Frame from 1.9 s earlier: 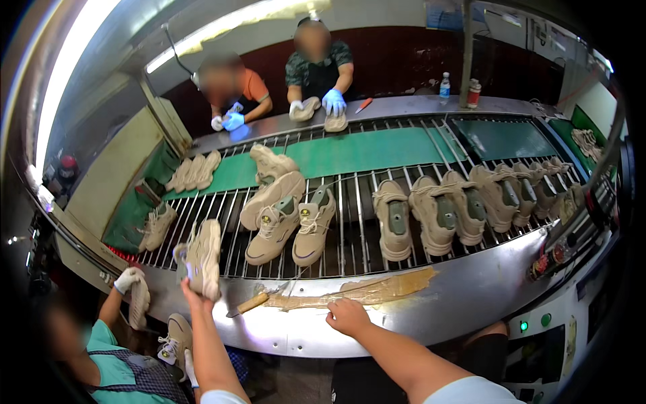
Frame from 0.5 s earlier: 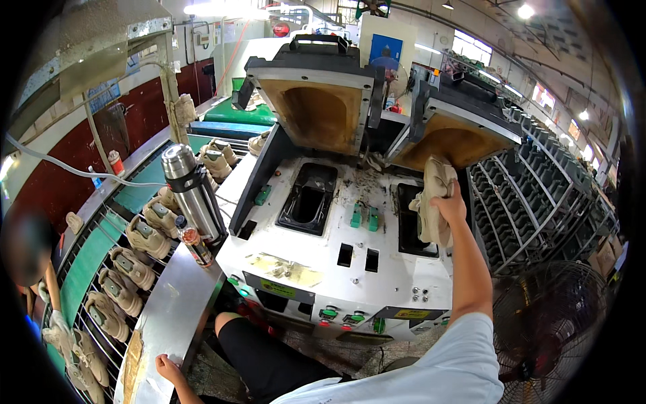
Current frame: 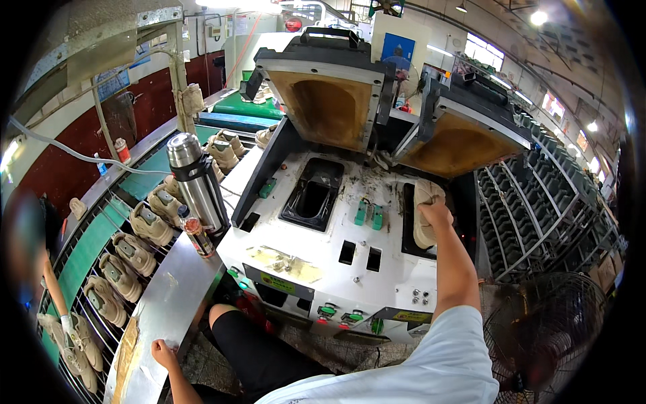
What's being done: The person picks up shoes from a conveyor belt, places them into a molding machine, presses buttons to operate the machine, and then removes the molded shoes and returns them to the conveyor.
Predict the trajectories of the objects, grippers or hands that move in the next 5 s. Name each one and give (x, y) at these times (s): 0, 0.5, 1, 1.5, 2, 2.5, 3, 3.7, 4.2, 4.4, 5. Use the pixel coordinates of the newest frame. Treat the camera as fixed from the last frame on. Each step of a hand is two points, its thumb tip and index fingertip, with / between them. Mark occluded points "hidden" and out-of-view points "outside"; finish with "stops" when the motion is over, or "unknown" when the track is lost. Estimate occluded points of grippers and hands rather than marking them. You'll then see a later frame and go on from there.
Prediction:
beige sneaker on green last: (79, 366) (79, 366) (79, 366) (79, 366) (79, 366) (65, 345) (67, 342) (114, 389) (211, 303) (288, 237) (336, 185)
left hand: (160, 340)/(164, 343) (347, 333)/(345, 329) (301, 322)/(300, 320) (179, 402)/(178, 401) (134, 396)/(134, 395) (90, 362)/(72, 349) (86, 360)/(69, 348) outside/(118, 398) (214, 348)/(219, 344) (182, 347)/(183, 349) (181, 357)/(180, 359)
right hand: (421, 209)/(439, 198) (435, 324)/(440, 327) (355, 357)/(358, 356) (240, 343)/(239, 341) (146, 350)/(146, 347) (139, 355)/(140, 351) (140, 359)/(141, 355) (138, 363)/(135, 359) (242, 300)/(210, 292) (306, 233)/(323, 210) (329, 173)/(352, 164)

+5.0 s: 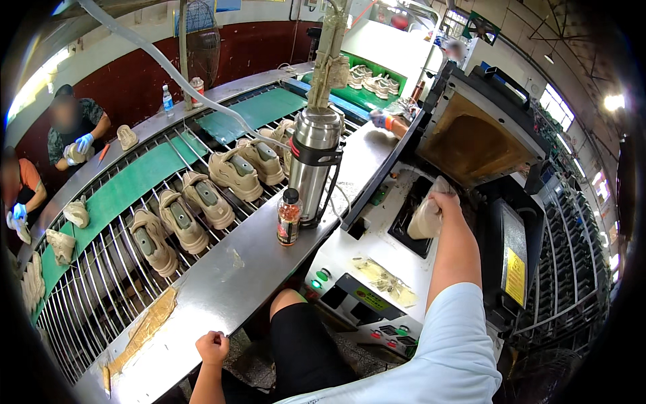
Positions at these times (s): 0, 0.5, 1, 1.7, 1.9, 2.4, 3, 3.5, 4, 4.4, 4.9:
beige sneaker on green last: hidden hidden hidden hidden hidden (502, 275) (501, 265) (504, 297) (224, 335) (125, 323) (127, 301)
beige sneaker on green last: (431, 209) (424, 206) (435, 213) (422, 232) stops
left hand: (220, 336)/(218, 338) (214, 332)/(213, 334) (197, 314)/(200, 313) (269, 279)/(278, 283) (220, 292)/(221, 297) (229, 299)/(228, 304) (229, 301)/(228, 306) (261, 319)/(241, 309) (219, 389)/(195, 347) (146, 342)/(129, 337) (121, 301)/(107, 304)
right hand: (428, 196)/(447, 193) (416, 198)/(436, 192) (403, 232)/(416, 213) (434, 318)/(440, 311) (430, 315)/(433, 307) (439, 317)/(442, 314) (491, 266)/(510, 261) (481, 309)/(488, 301) (258, 376)/(239, 342) (242, 390)/(230, 380) (300, 338)/(301, 338)

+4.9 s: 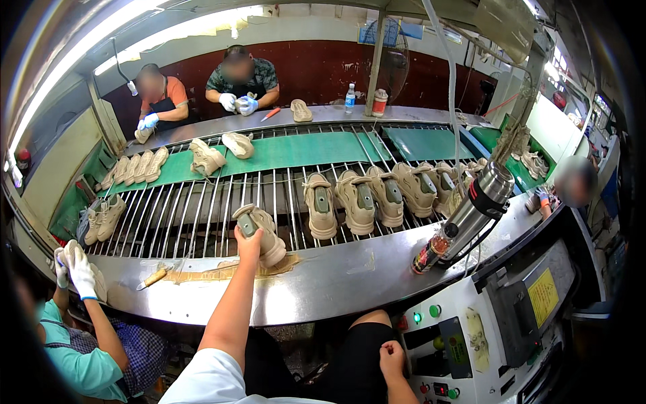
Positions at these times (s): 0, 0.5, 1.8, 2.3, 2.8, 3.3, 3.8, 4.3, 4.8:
beige sneaker on green last: (260, 234) (280, 216) (299, 210) stops
beige sneaker on green last: (206, 158) (206, 158) (206, 158) (214, 158) (215, 171) (218, 188) (184, 265) (265, 337) (262, 335)
left hand: (258, 231)/(238, 225) (286, 222)/(269, 207) (220, 179)/(210, 174) (220, 179)/(214, 175) (215, 177)/(212, 181) (209, 207)/(211, 216) (195, 287)/(199, 299) (265, 383)/(254, 379) (249, 373)/(239, 368)
right hand: (381, 348)/(382, 348) (367, 324)/(369, 324) (257, 259)/(264, 262) (253, 257)/(259, 262) (249, 262)/(252, 267) (248, 254)/(249, 256) (275, 289)/(283, 282) (264, 326)/(290, 306) (252, 323)/(275, 303)

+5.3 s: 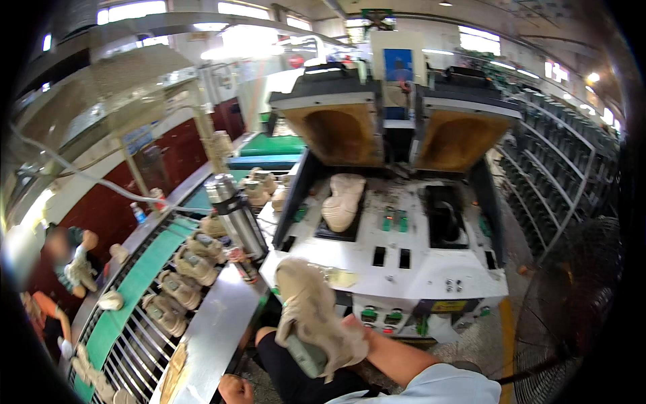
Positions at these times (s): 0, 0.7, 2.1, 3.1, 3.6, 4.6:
beige sneaker on green last: (343, 201) (343, 201) (343, 201) (350, 197) (358, 186) (187, 367)
beige sneaker on green last: (315, 318) (459, 189) (452, 207) hidden hidden hidden
left hand: (247, 380)/(243, 388) (217, 358)/(219, 365) (365, 335)/(363, 336) (205, 386)/(208, 386) (212, 375)/(215, 375) (194, 382)/(187, 384)
right hand: (336, 325)/(313, 320) (459, 191)/(477, 169) (471, 294)/(475, 299) (336, 196)/(355, 178) (353, 195)/(375, 186) (232, 315)/(231, 318)

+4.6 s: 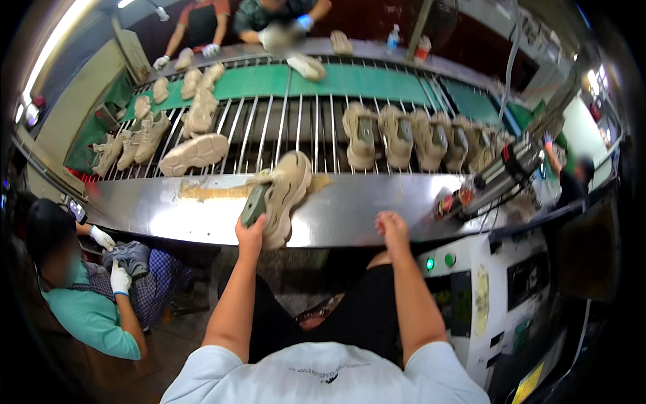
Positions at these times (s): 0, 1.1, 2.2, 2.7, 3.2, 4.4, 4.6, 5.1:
beige sneaker on green last: (278, 197) (316, 130) stops
beige sneaker on green last: (194, 154) (194, 154) (234, 127) (238, 131) (238, 125) (540, 285) (544, 272) (533, 263)
left hand: (265, 216)/(254, 208) (212, 144)/(194, 163) (234, 147)/(216, 136) (261, 143)/(266, 128) (203, 117)/(198, 114) (292, 217)/(288, 223) stops
right hand: (380, 217)/(376, 216) (326, 220)/(332, 205) (322, 215)/(326, 212) (321, 220)/(325, 218) (319, 214)/(323, 213) (545, 288)/(557, 283) (549, 267)/(560, 276) (538, 261)/(545, 272)

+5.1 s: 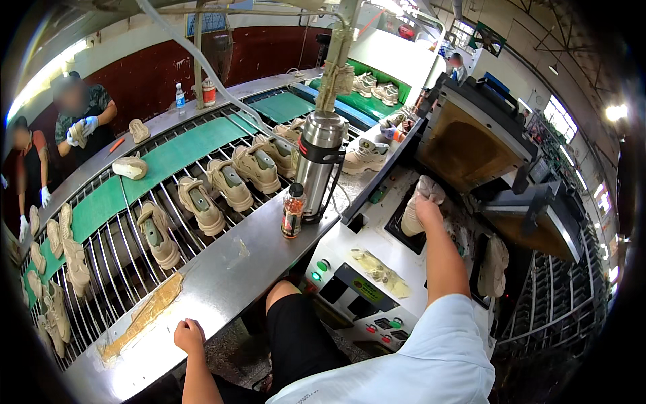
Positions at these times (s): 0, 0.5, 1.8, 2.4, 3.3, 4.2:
beige sneaker on green last: (493, 266) (493, 266) (491, 301) (176, 346) (141, 247) (148, 245)
left hand: (190, 318)/(192, 327) (283, 273)/(290, 271) (295, 353)/(294, 346) (180, 367)/(166, 357) (159, 258)/(142, 258) (94, 269)/(83, 254)
right hand: (426, 201)/(442, 202) (470, 277)/(472, 277) (470, 309)/(470, 299) (230, 375)/(216, 362) (209, 308)/(208, 305) (181, 316)/(184, 314)

